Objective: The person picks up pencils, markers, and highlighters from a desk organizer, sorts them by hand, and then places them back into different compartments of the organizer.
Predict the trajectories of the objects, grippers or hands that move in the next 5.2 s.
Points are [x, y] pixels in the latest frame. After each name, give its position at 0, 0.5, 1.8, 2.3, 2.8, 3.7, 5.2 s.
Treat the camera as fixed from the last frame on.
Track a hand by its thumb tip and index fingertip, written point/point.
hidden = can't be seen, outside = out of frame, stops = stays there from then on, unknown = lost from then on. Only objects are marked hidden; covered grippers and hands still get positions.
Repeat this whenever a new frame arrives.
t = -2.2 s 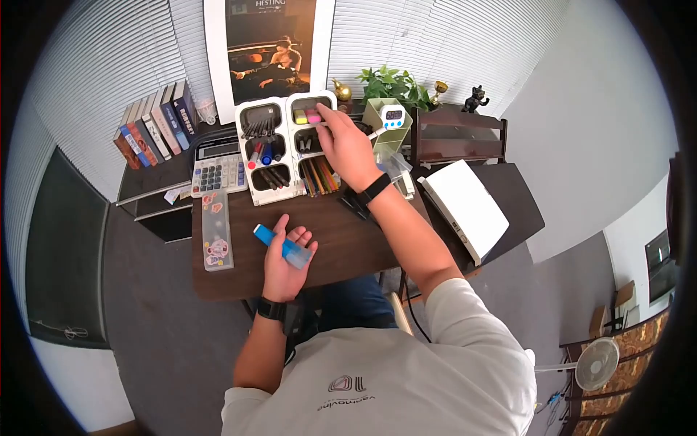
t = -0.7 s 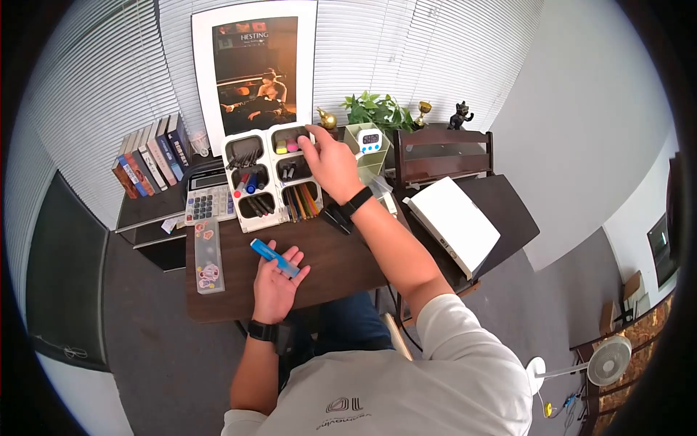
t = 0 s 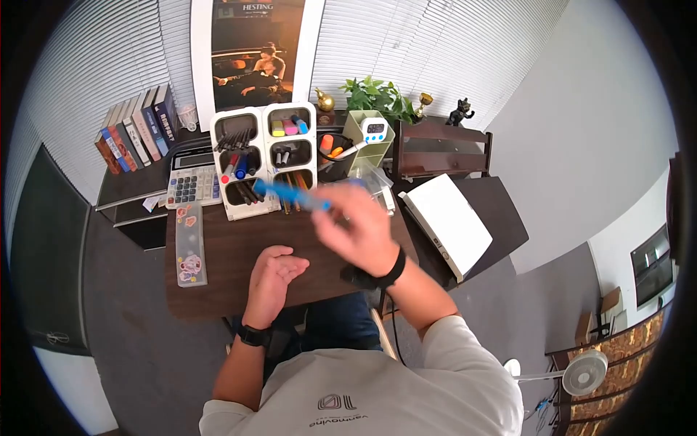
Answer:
blue highlighter: [292, 195] [281, 122] stops
bunch of colored pencils: [294, 190] [294, 190] [294, 191] [284, 256] [258, 250] [245, 238] [253, 236]
left hand: [272, 256]/[286, 249] [284, 261]/[295, 256] [261, 251]/[272, 245] [286, 250]/[290, 233] [281, 241]/[273, 236] [269, 238]/[266, 230] [277, 239]/[269, 241]
right hand: [316, 214]/[314, 192] [282, 130]/[283, 116] [284, 188]/[277, 198] [290, 287]/[285, 288] [267, 270]/[254, 245] [278, 252]/[270, 240] [303, 205]/[297, 190]

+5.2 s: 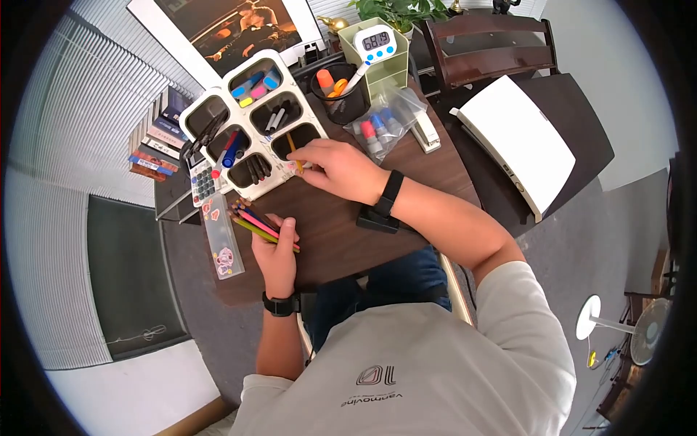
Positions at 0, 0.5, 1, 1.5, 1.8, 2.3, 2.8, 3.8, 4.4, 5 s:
bunch of colored pencils: [259, 225] [261, 216] [274, 218] [276, 219] [285, 225] [284, 227] [281, 226] [269, 217] [278, 223] [274, 225]
dark brown pencil: hidden hidden hidden [307, 155] [294, 160] [296, 174] [300, 182] hidden hidden hidden
orange pencil: hidden hidden hidden [287, 207] [297, 213] [298, 221] [293, 218] [271, 202] [271, 176] [291, 181]
pink pencil: [257, 223] [261, 214] [277, 216] [278, 217] [286, 223] [285, 228] [283, 228] [270, 218] [281, 219] [276, 225]
light brown pencil: hidden [250, 217] [266, 220] [267, 222] [275, 227] [274, 227] [272, 225] [262, 220] [271, 221] [267, 224]
lime green pencil: [258, 231] [264, 235] [270, 238] [271, 239] [275, 244] [277, 238] [275, 238] stops
left hand: [289, 218]/[281, 222] [285, 217]/[286, 212] [294, 222]/[296, 216] [297, 221]/[299, 214] [303, 225]/[303, 218] [307, 230]/[305, 228] [303, 227]/[302, 226] [289, 221]/[294, 217] [299, 223]/[301, 219] [297, 226]/[303, 227]
right hand: [305, 172]/[292, 157] [300, 184]/[288, 168] [295, 219]/[297, 208] [303, 149]/[308, 157] [291, 168]/[298, 183] [291, 178]/[302, 198] [294, 161]/[297, 188] [292, 224]/[285, 218] [294, 197]/[285, 188] [302, 192]/[298, 192]

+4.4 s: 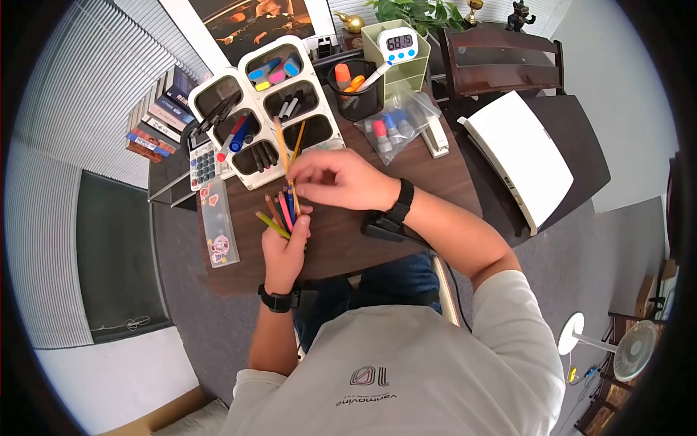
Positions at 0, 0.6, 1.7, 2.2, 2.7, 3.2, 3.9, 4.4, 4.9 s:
bunch of colored pencils: [282, 214] [278, 215] [281, 213] [276, 211] [279, 212] [267, 219] [266, 216] [284, 216] [281, 215]
orange pencil: [286, 163] [307, 171] [303, 144] stops
light yellow pencil: [283, 200] [288, 204] [289, 201] [288, 197] [304, 156] [306, 169] [304, 145] stops
blue pencil: hidden hidden [286, 206] [279, 205] [286, 205] [269, 211] [269, 209] [289, 205] [299, 162]
pink pencil: [285, 210] [280, 215] [283, 213] [274, 210] [281, 211] [266, 215] [265, 216] [287, 213] [285, 210]
light brown pencil: [274, 211] [270, 214] [272, 211] [268, 209] [272, 212] [258, 218] [271, 215] [280, 214] [278, 215]
left hand: [304, 216]/[305, 212] [302, 219]/[307, 220] [302, 216]/[307, 217] [295, 215]/[302, 213] [302, 215]/[304, 217] [289, 216]/[295, 219] [288, 216]/[298, 219] [303, 219]/[304, 216] [301, 218]/[304, 218]
right hand: [303, 188]/[295, 178] [312, 184]/[308, 184] [301, 167]/[300, 143] [299, 217]/[296, 210] [307, 166]/[304, 162] [302, 212]/[297, 219] [303, 169]/[299, 188] [299, 217]/[291, 212] [296, 185]/[291, 187]

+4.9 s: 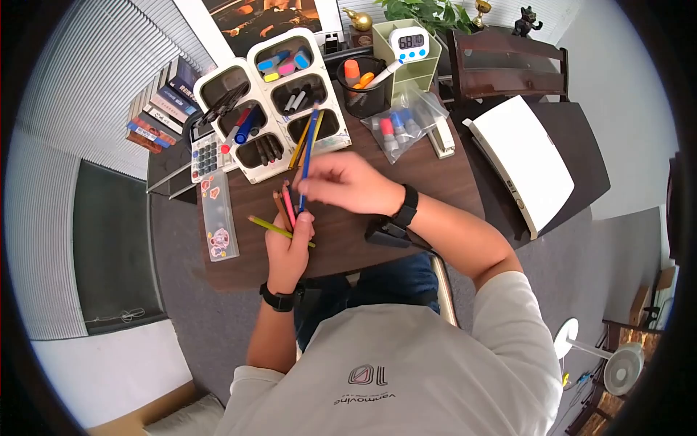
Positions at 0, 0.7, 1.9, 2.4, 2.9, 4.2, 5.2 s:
bunch of colored pencils: [284, 210] [267, 213] [281, 213] [277, 218] [279, 221] [281, 222] [285, 218]
navy blue pencil: hidden [271, 205] [303, 167] [309, 161] [301, 163] [289, 151] [289, 151]
pink pencil: [289, 205] [266, 210] [284, 207] [279, 212] [280, 217] [310, 154] [314, 139]
light brown pencil: [281, 210] [261, 213] [278, 212] [274, 218] [274, 221] [280, 220] [284, 214]
left hand: [305, 214]/[308, 214] [286, 214]/[296, 220] [302, 215]/[308, 216] [298, 218]/[302, 221] [298, 218]/[303, 221] [298, 216]/[308, 221] [305, 217]/[312, 223]
right hand: [303, 180]/[297, 182] [308, 178]/[300, 195] [305, 177]/[298, 177] [303, 176]/[298, 192] [301, 189]/[290, 198] [295, 211]/[291, 215] [296, 218]/[290, 222]

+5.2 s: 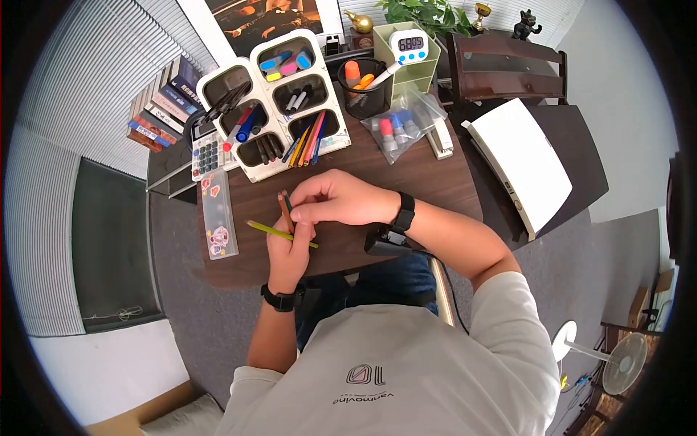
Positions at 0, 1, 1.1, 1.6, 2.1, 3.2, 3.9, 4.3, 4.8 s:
bunch of colored pencils: [285, 215] [265, 224] [267, 225] [305, 144] stops
dark green pencil: [289, 204] [295, 165] [294, 157] [294, 157] [294, 157] [294, 157] hidden hidden hidden
light brown pencil: [284, 211] [262, 218] [263, 218] [289, 193] [305, 161] [295, 145] stops
lime green pencil: [282, 234] [273, 238] [274, 238] [282, 235] [276, 237] [273, 238] [300, 183] [317, 135] [331, 131]
left hand: [304, 215]/[312, 221] [284, 216]/[304, 225] [288, 216]/[305, 225] [305, 216]/[312, 224] [297, 216]/[308, 227] [282, 220]/[304, 223] [271, 223]/[291, 195] [279, 219]/[303, 202] [280, 182]/[279, 164]
right hand: [296, 215]/[290, 220] [300, 178]/[282, 189] [299, 190]/[278, 190] [296, 200]/[286, 199] [294, 195]/[295, 202] [299, 184]/[289, 194] [302, 201]/[299, 216] [312, 169]/[280, 185] [341, 126]/[357, 134]

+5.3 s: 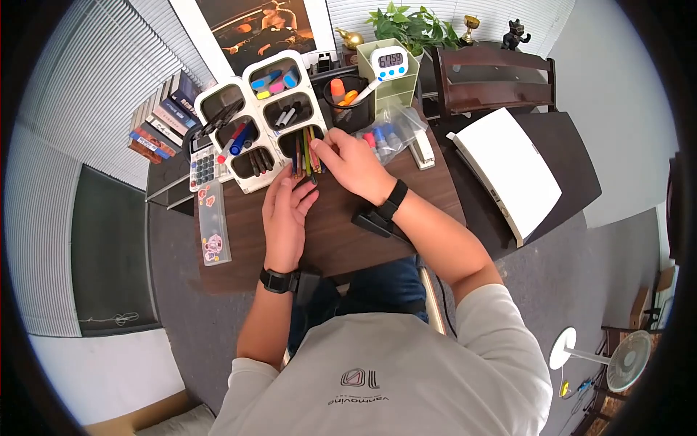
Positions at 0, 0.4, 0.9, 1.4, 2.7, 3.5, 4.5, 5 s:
bunch of colored pencils: [307, 153] [308, 152] [307, 155] [257, 220] [222, 253] [238, 241] [257, 243] [251, 236]
pink pencil: hidden hidden hidden [254, 230] hidden [240, 244] [251, 238] [251, 238]
dark green pencil: hidden hidden hidden hidden hidden [266, 223] [331, 183] [284, 165]
lime green pencil: [314, 150] hidden hidden hidden hidden [260, 226] [269, 225] [270, 222]
left hand: [283, 178]/[292, 166] [286, 176]/[302, 164] [284, 186]/[296, 172] [292, 225]/[282, 201] [256, 229]/[256, 225] [261, 225]/[273, 210] [261, 220]/[271, 202] [253, 225]/[271, 206]
right hand: [317, 143]/[325, 151] [313, 141]/[303, 166] [298, 150]/[292, 164] [285, 255]/[273, 243] [309, 252]/[301, 242] [289, 260]/[286, 234] [342, 208]/[340, 189] [286, 188]/[282, 164]

